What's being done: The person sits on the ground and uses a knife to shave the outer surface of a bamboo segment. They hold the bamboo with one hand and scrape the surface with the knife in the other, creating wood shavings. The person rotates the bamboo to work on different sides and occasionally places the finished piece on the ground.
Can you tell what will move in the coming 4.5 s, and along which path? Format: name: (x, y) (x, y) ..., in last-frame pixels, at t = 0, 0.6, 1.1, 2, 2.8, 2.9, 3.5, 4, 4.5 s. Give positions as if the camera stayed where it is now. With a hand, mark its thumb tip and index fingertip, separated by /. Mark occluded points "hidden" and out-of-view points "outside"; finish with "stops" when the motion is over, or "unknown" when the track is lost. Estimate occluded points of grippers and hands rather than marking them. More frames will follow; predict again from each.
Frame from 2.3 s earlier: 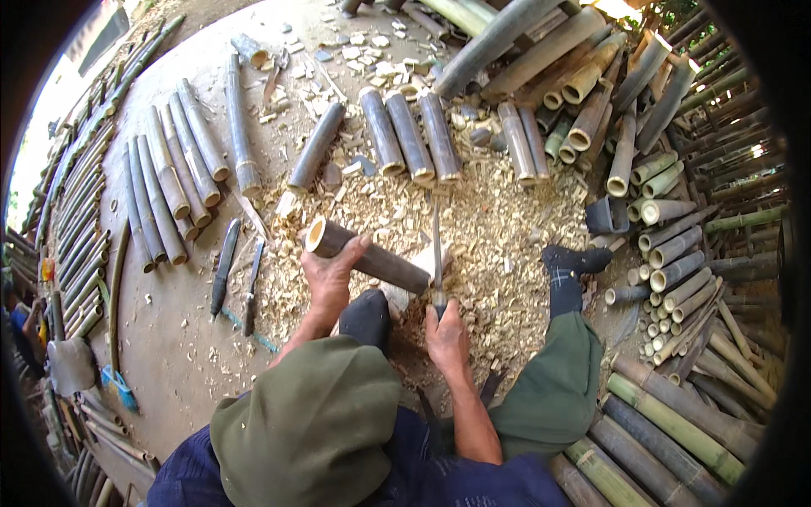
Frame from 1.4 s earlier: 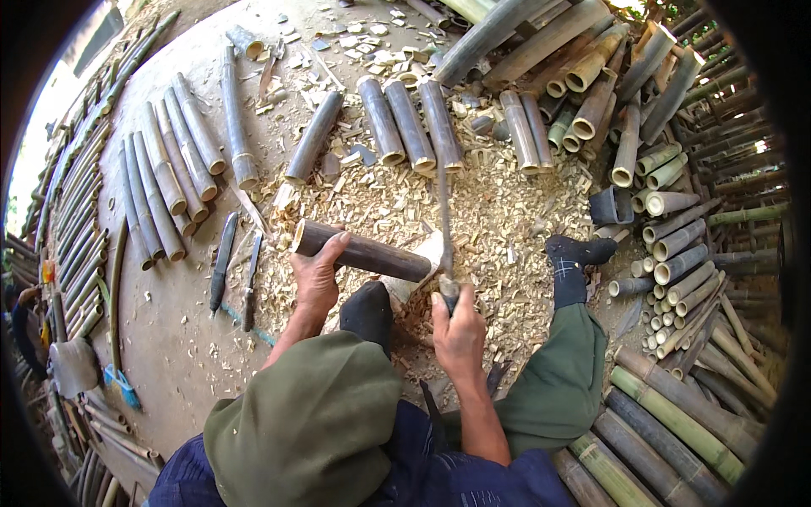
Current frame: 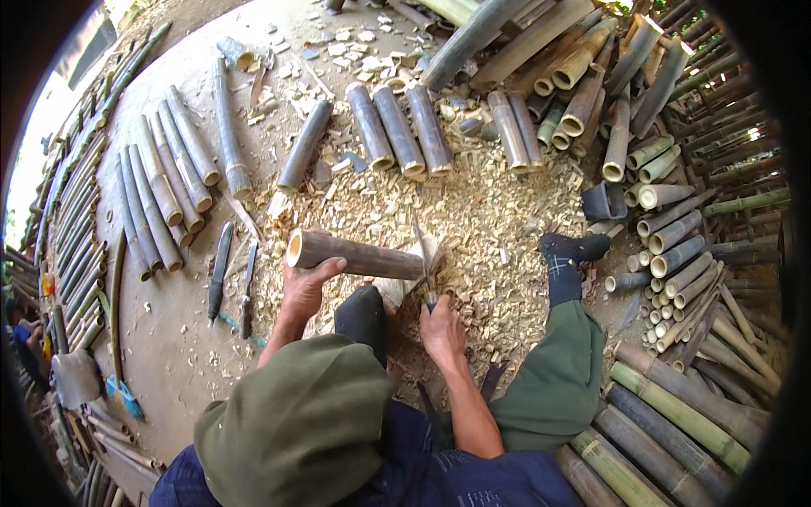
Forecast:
long-bladed knife: (424, 264) (422, 247) (435, 244) (443, 258) (416, 255) (431, 247) (424, 259) (422, 244) (434, 239)
dark bamboo segment: (356, 257) (350, 261) (350, 265) (360, 227) (354, 250) (354, 250) (360, 246) (353, 250) (352, 254)
left hand: (343, 262)/(329, 236) (336, 264)/(322, 237) (329, 270)/(315, 241) (349, 211)/(337, 200) (334, 223)/(323, 222) (334, 226)/(324, 223) (346, 230)/(338, 220) (342, 238)/(331, 220) (329, 234)/(324, 228)

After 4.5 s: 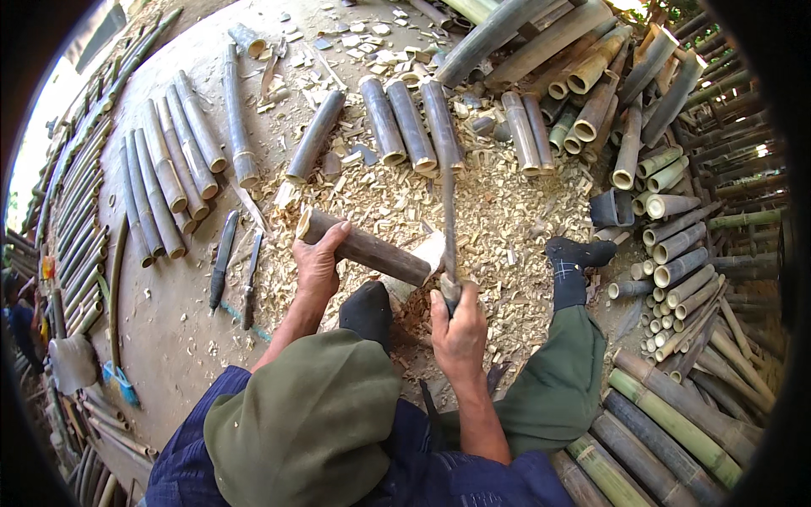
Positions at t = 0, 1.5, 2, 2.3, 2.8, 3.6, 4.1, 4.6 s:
long-bladed knife: (450, 238) (434, 249) (449, 245) (436, 251) (455, 243) (449, 248) (440, 264) (436, 264)
left hand: (343, 226)/(337, 219) (339, 232)/(332, 222) (345, 242)/(334, 229) (339, 235)/(328, 227) (345, 243)/(335, 225) (351, 247)/(338, 224) (355, 249)/(339, 224) (350, 273)/(344, 230)

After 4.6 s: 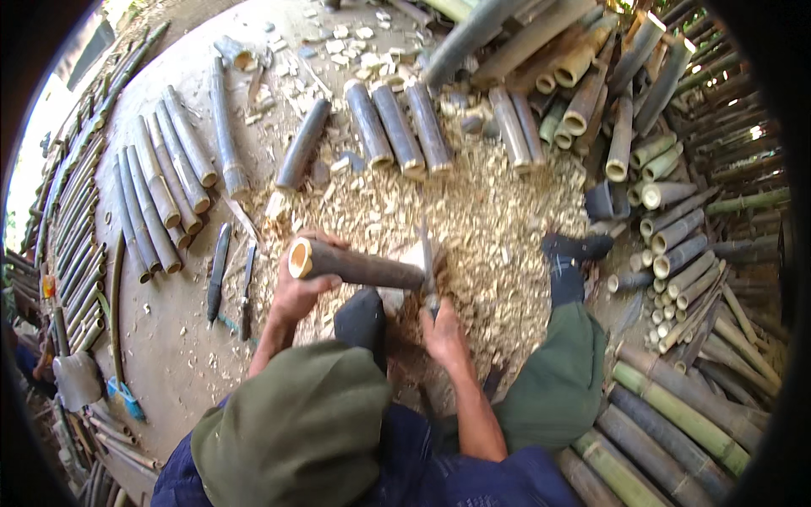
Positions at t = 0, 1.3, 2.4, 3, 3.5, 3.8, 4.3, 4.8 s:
long-bladed knife: (428, 266) (436, 269) (426, 261) (445, 256) (427, 258) (440, 252) (426, 256) (431, 250)
dark bamboo segment: (357, 266) (345, 131) stops
dark bamboo segment: (303, 144) (296, 132) (362, 251) stops
left hand: (340, 281)/(332, 239) (309, 165)/(299, 159) (342, 218)/(331, 217) (352, 226)/(347, 217) (360, 230)/(351, 218) (355, 230)/(342, 226) (348, 226)/(339, 220) (348, 237)/(339, 224)

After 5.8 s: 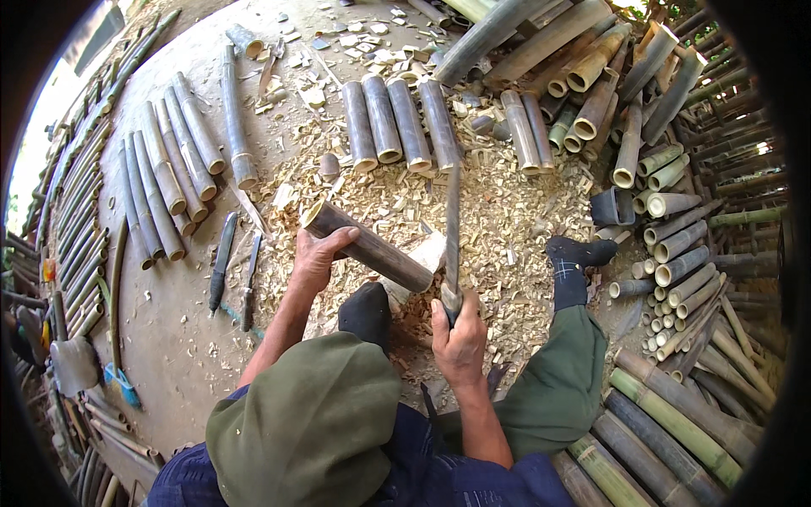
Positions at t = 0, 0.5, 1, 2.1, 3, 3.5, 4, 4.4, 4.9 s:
long-bladed knife: (452, 243) (446, 260) (437, 259) (439, 264) (436, 252) (435, 244) (446, 239) (448, 240) (447, 263)
left hand: (353, 228)/(339, 216) (358, 216)/(345, 213) (363, 224)/(356, 215) (361, 224)/(349, 213) (358, 230)/(347, 220) (350, 244)/(339, 222) (339, 244)/(331, 226) (339, 259)/(332, 227) (338, 271)/(336, 231)

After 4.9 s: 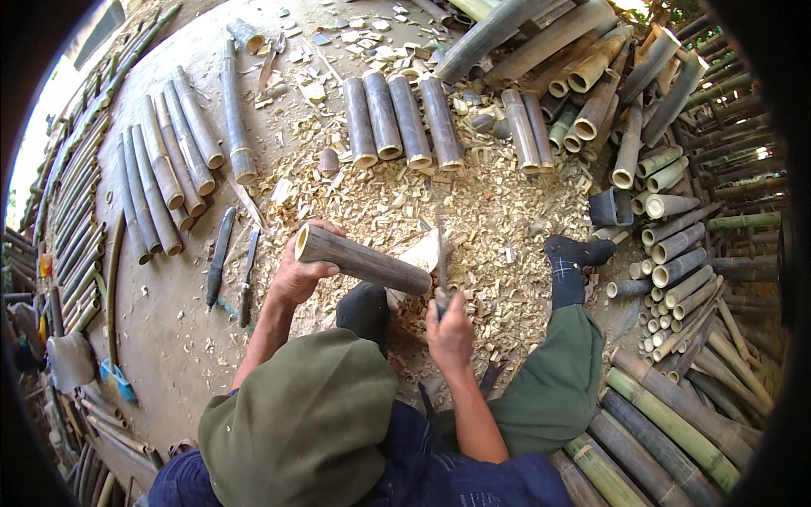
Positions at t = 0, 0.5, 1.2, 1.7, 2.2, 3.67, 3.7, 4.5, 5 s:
long-bladed knife: (442, 260) (431, 271) (442, 259) (444, 243) (434, 261) (452, 240) (459, 247) (472, 255) (432, 264)
dark bamboo segment: (364, 260) (358, 221) (359, 223) (358, 242) (372, 244) stops
left hand: (333, 268)/(332, 228) (359, 252)/(347, 224) (358, 208)/(349, 202) (339, 212)/(330, 213) (355, 222)/(345, 217) (355, 226)/(345, 223) (359, 227)/(349, 223) (355, 227)/(346, 221) (358, 238)/(347, 223)

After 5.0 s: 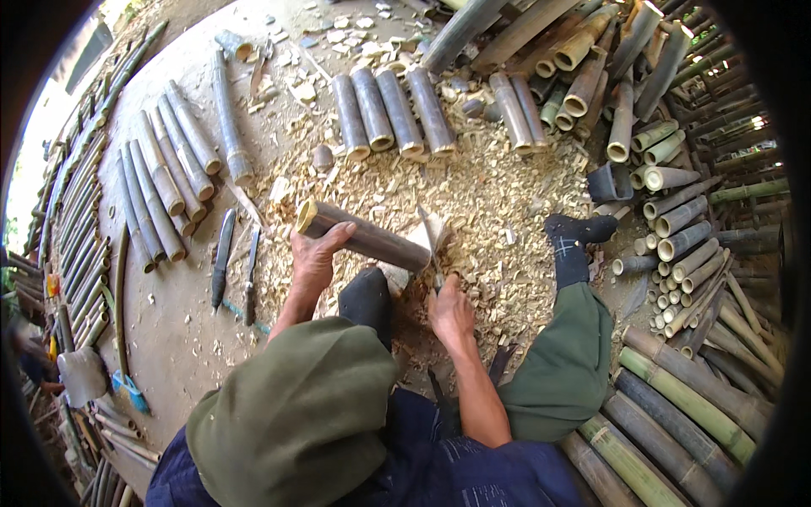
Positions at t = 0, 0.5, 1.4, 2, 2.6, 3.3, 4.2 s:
long-bladed knife: (431, 250) (435, 245) (432, 233) (451, 215) (432, 244) (467, 238) (436, 251)
left hand: (354, 228)/(343, 214) (345, 228)/(338, 213) (345, 217)/(335, 204) (339, 208)/(330, 205) (349, 211)/(340, 199) (347, 213)/(329, 202) (354, 214)/(339, 197)

